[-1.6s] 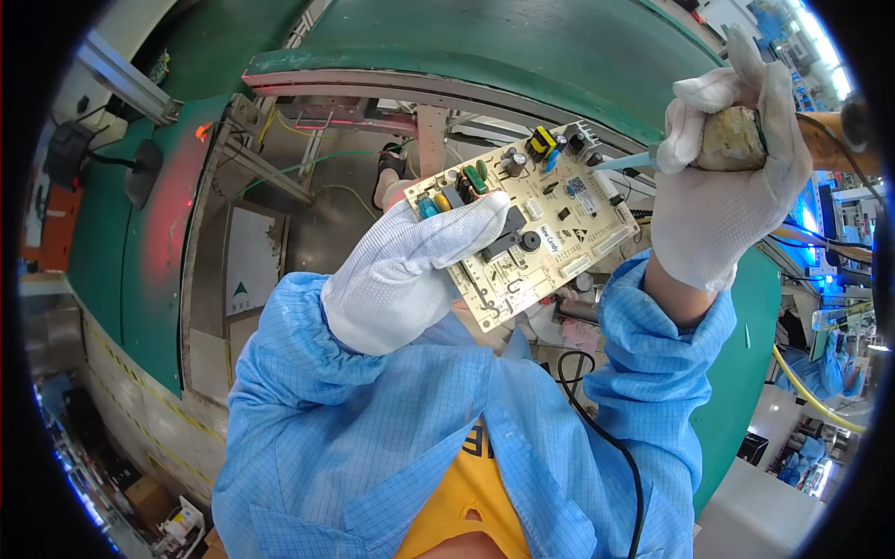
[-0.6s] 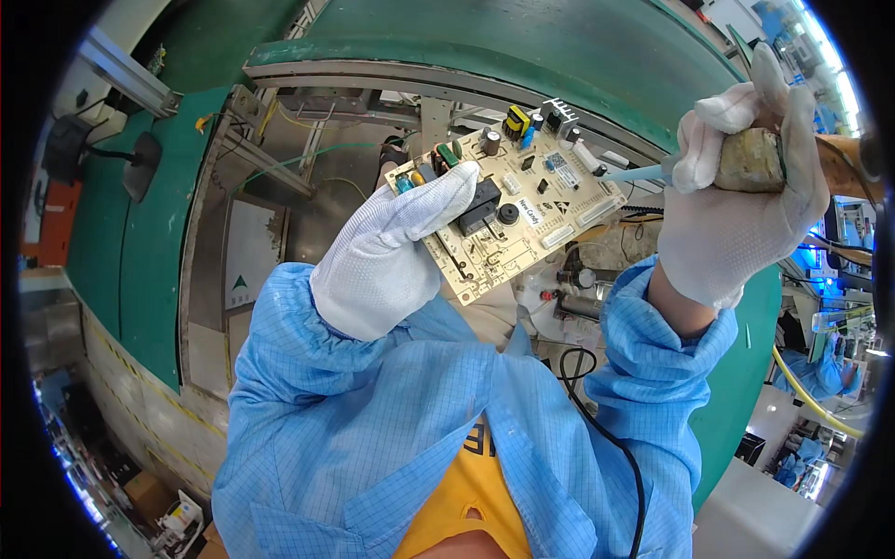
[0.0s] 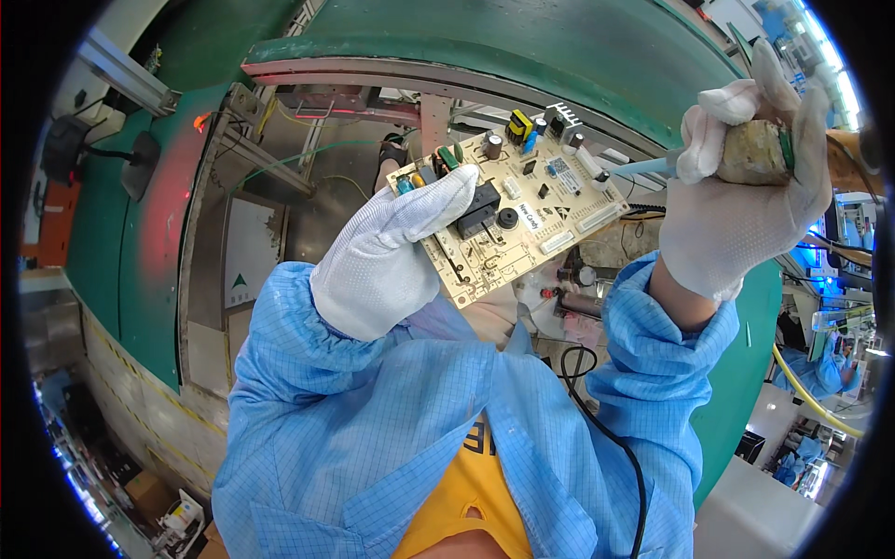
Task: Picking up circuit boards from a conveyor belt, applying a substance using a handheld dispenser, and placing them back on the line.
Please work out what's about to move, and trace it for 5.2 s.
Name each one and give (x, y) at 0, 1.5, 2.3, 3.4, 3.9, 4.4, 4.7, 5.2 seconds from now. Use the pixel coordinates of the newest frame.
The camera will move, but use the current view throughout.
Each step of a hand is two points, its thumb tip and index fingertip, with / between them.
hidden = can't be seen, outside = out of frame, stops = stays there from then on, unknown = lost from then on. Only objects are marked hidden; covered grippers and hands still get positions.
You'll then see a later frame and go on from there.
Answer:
cream and green circuit board: (509, 203) (181, 50) stops
cream and green circuit board: hidden (792, 170) (781, 182) (782, 176) (696, 72) (619, 30) (628, 10) (425, 20)
glue dispenser with blue nozzle: (752, 152) (775, 243) (775, 243) (775, 243) (775, 243) (775, 243) (775, 243) (774, 216)
left hand: (446, 208)/(475, 171) outside (507, 40)/(488, 6) (504, 35)/(485, 6) (513, 33)/(492, 6) (597, 58)/(597, 6) (620, 27)/(615, 12) (390, 24)/(424, 14)
right hand: (831, 146)/(757, 47) (734, 121)/(726, 129) (777, 178)/(776, 187) (771, 165)/(778, 163) (694, 88)/(692, 65) (720, 130)/(718, 113) (783, 204)/(760, 178) (847, 252)/(797, 121)

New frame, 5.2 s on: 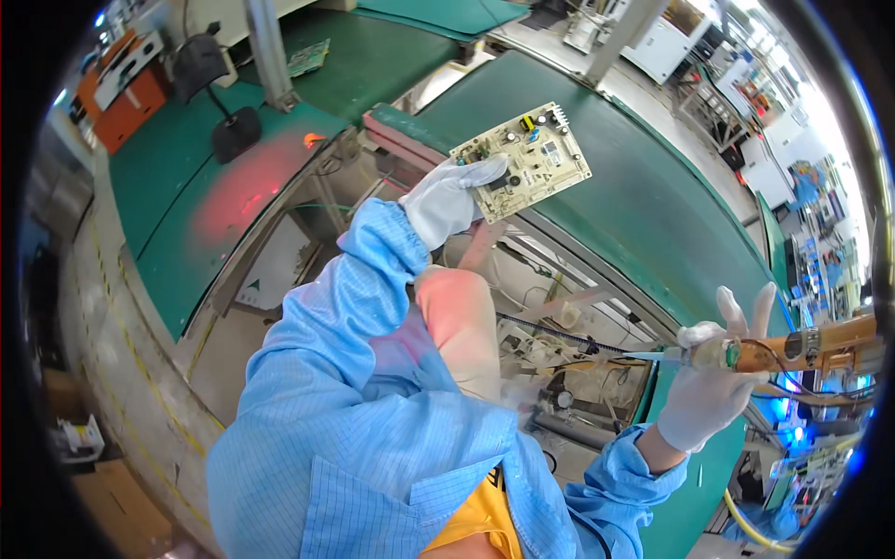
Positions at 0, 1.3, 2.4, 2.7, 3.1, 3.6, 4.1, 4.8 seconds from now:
cream and green circuit board: (520, 162) (246, 151) (342, 175) (433, 204) (512, 266) (558, 330) (557, 334) (550, 337)
glue dispenser with blue nozzle: (713, 355) (701, 324) (700, 331) (697, 318) (693, 285) (686, 296) stops
left hand: (496, 155)/(518, 153) (233, 159)/(246, 145) (328, 176)/(352, 160) (424, 206)/(452, 189) (509, 276)/(533, 252) (546, 347)/(561, 317) (547, 350)/(561, 317) (532, 340)/(548, 326)
right hand: (771, 378)/(759, 289) (757, 299)/(753, 244) (756, 302)/(736, 246) (756, 287)/(729, 228) (740, 257)/(724, 193) (752, 264)/(710, 189) (751, 280)/(713, 202) (740, 276)/(700, 206)

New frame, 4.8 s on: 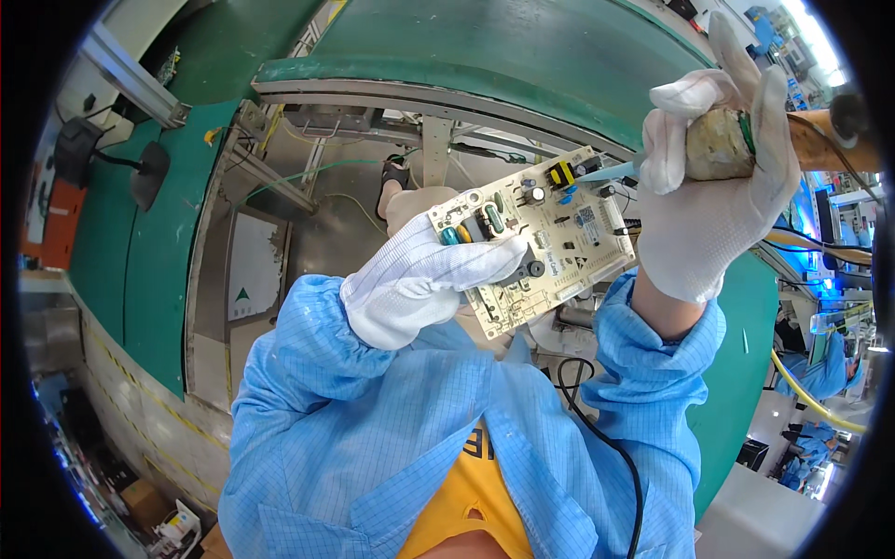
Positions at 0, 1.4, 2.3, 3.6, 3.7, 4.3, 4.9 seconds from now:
cream and green circuit board: (534, 240) (515, 237) (502, 216) (294, 50) (302, 31) (235, 35) (202, 63)
glue dispenser with blue nozzle: (719, 145) (726, 152) (725, 169) (719, 187) (707, 260) stops
left hand: (512, 252)/(531, 225) (480, 222)/(504, 206) (454, 194)/(490, 183) (279, 87)/(277, 47) (282, 64)/(284, 33) (239, 48)/(216, 33) outside
right hand: (781, 108)/(684, 15) (797, 116)/(719, 49) (806, 146)/(735, 62) (810, 174)/(732, 82) (746, 124)/(694, 94) (660, 154)/(671, 150) (650, 143)/(651, 140)

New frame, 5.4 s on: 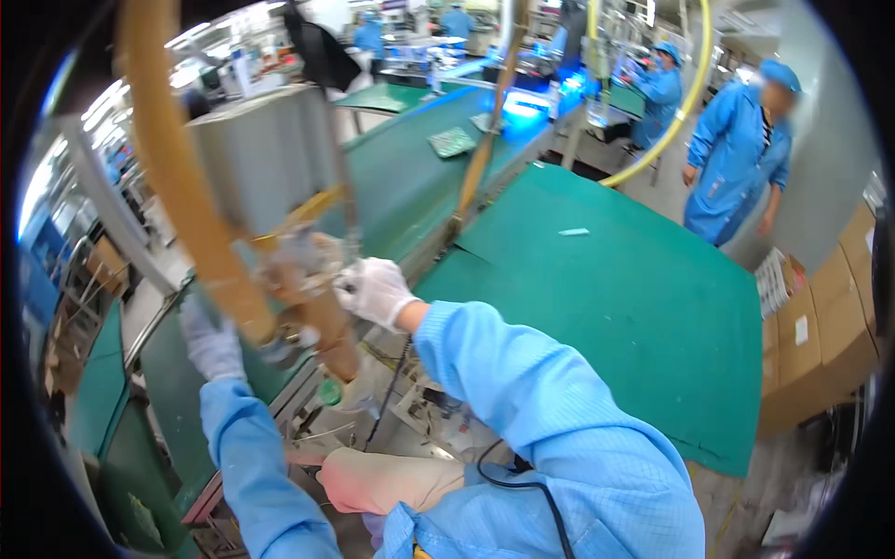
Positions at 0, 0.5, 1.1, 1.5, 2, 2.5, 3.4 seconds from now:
left hand: (208, 310)/(183, 298) (216, 340)/(207, 330) (229, 334)/(217, 325) (191, 326)/(175, 318) (237, 316)/(233, 316) (218, 315)/(210, 320) (244, 307)/(216, 301)
right hand: (337, 293)/(343, 289) (344, 272)/(354, 252) (348, 271)/(355, 255) (349, 270)/(356, 254) (372, 257)/(373, 247) (361, 235)/(363, 216) (314, 267)/(323, 239)

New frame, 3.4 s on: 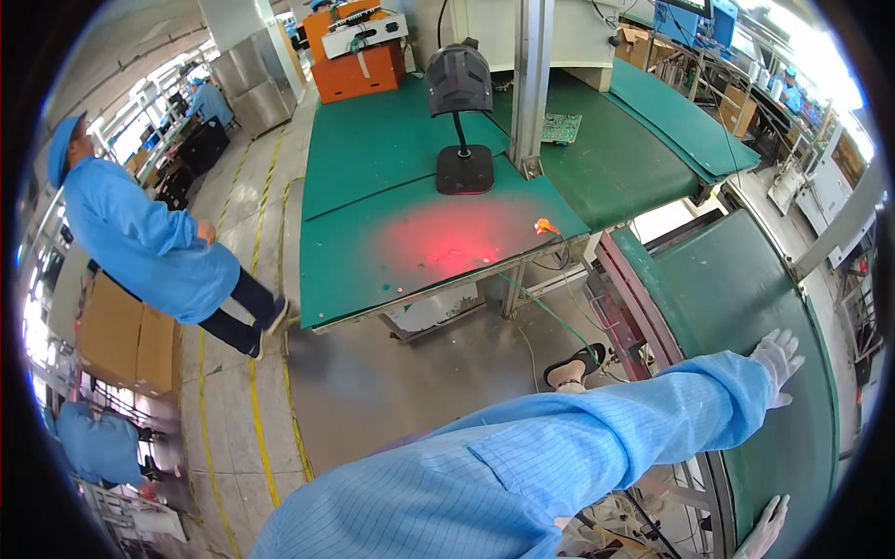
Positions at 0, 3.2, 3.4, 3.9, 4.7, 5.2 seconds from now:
left hand: (783, 406)/(793, 361) (497, 389)/(498, 371) (514, 387)/(514, 371) (531, 365)/(532, 352) (452, 210)/(458, 199) (452, 208)/(457, 201)

